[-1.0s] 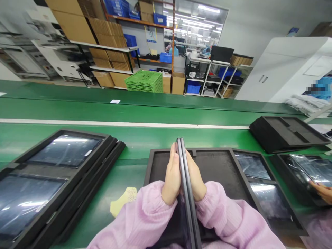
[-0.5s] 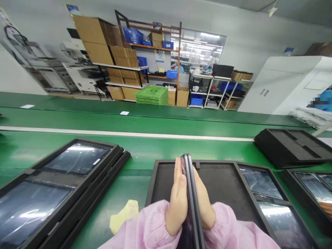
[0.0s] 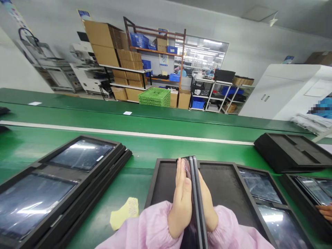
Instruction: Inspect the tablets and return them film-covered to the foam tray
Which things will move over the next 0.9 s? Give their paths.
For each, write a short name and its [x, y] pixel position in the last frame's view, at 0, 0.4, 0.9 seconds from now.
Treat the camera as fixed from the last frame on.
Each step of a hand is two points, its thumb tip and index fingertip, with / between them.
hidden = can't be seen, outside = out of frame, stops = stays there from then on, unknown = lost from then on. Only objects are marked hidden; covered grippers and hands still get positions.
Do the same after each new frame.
left hand: [185, 178]/[181, 162] [184, 161]/[183, 153] [184, 159]/[183, 153]
right hand: [194, 174]/[188, 160] [193, 162]/[187, 155] [191, 170]/[181, 159]

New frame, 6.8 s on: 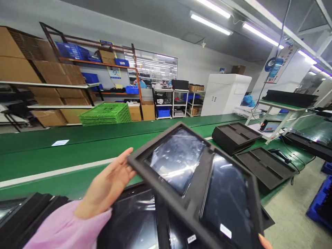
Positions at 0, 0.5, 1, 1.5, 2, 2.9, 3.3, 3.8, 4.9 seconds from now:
black foam tray: [200, 181] [235, 185] [225, 181] stops
gray tablet: [176, 159] [220, 163] [216, 166] stops
gray tablet: [228, 197] [247, 194] [233, 196] stops
clear plastic film: [132, 225] [132, 225] [132, 225] [132, 225] [94, 221] outside [127, 248] [134, 218] [134, 218]
clear plastic film: [182, 234] [182, 234] [182, 234] [182, 234] [182, 234] [182, 234] [182, 234] [182, 234] [183, 195]
left hand: [121, 155]/[132, 150] [104, 205]/[107, 202] outside outside outside outside outside [171, 248]/[174, 232] outside

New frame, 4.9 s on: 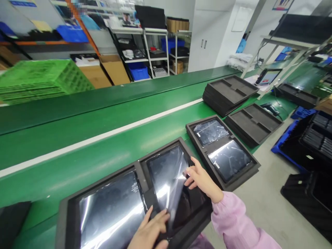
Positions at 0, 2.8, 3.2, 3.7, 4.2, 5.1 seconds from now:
gray tablet: [112, 214] [102, 200] outside outside [106, 248] [106, 218]
gray tablet: [174, 183] [83, 233] outside outside outside [98, 226]
left hand: [165, 241]/[164, 237] outside unknown

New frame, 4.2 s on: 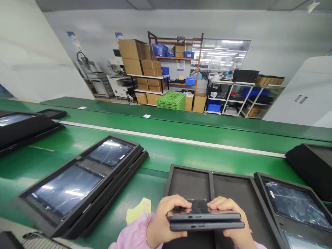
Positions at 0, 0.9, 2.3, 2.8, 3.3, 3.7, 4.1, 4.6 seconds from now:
gray tablet: [205, 217] [191, 198] [190, 199] [191, 214] [193, 223] [200, 226] [200, 220] [201, 204]
gray tablet: [206, 226] [195, 199] [194, 199] [196, 214] [198, 223] [208, 227] [206, 221] [207, 205]
left hand: [184, 239]/[187, 209] [188, 168]/[191, 163] [191, 175]/[191, 163] [192, 179]/[191, 163] [189, 202]/[187, 182] [193, 203]/[197, 182] [195, 170]/[204, 175] [197, 160]/[201, 168]
right hand: [224, 232]/[216, 207] [195, 180]/[192, 177] [191, 175]/[190, 165] [193, 180]/[192, 164] [199, 201]/[197, 184] [212, 194]/[210, 176] [201, 166]/[200, 156] [201, 159]/[200, 152]

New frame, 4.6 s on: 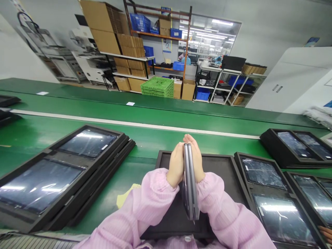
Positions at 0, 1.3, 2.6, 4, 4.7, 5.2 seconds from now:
gray tablet: [187, 180] [192, 169] [196, 172] [190, 184] [193, 188] [188, 169]
gray tablet: [192, 180] [203, 163] [210, 167] [205, 164] [201, 186] [199, 183]
clear plastic film: hidden [191, 169] [195, 172] [189, 184] [188, 188] hidden
left hand: [184, 141]/[188, 149] [178, 141]/[181, 150] [188, 142]/[191, 151] [174, 164]/[175, 170] [184, 170]/[192, 184] unknown
right hand: [187, 141]/[187, 135] [203, 165]/[204, 176] [209, 176]/[220, 183] [199, 218]/[201, 217] [198, 219]/[199, 214] [211, 182]/[202, 171]

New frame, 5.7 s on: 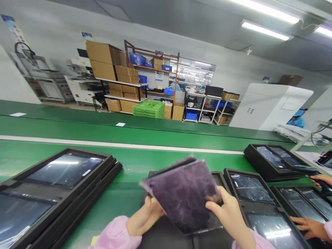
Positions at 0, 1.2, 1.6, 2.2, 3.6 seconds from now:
gray tablet: [174, 169] [177, 197] [172, 199] hidden [182, 200]
gray tablet: [187, 197] [190, 204] [182, 203] [223, 188] [214, 204]
clear plastic film: [187, 197] hidden [182, 203] [223, 188] [214, 204]
left hand: [149, 201]/[172, 197] [168, 237]/[171, 212] [168, 214]/[168, 206] unknown

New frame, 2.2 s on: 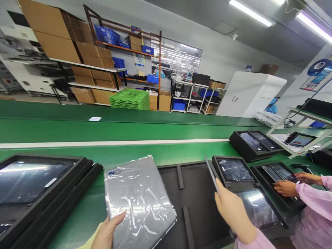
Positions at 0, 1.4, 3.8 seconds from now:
gray tablet: hidden [172, 197] [293, 176]
gray tablet: [213, 176] [205, 197] [205, 197]
clear plastic film: hidden [144, 198] [293, 176]
clear plastic film: [213, 176] [205, 197] hidden
right hand: [216, 194]/[214, 181] [161, 223]/[169, 231] unknown

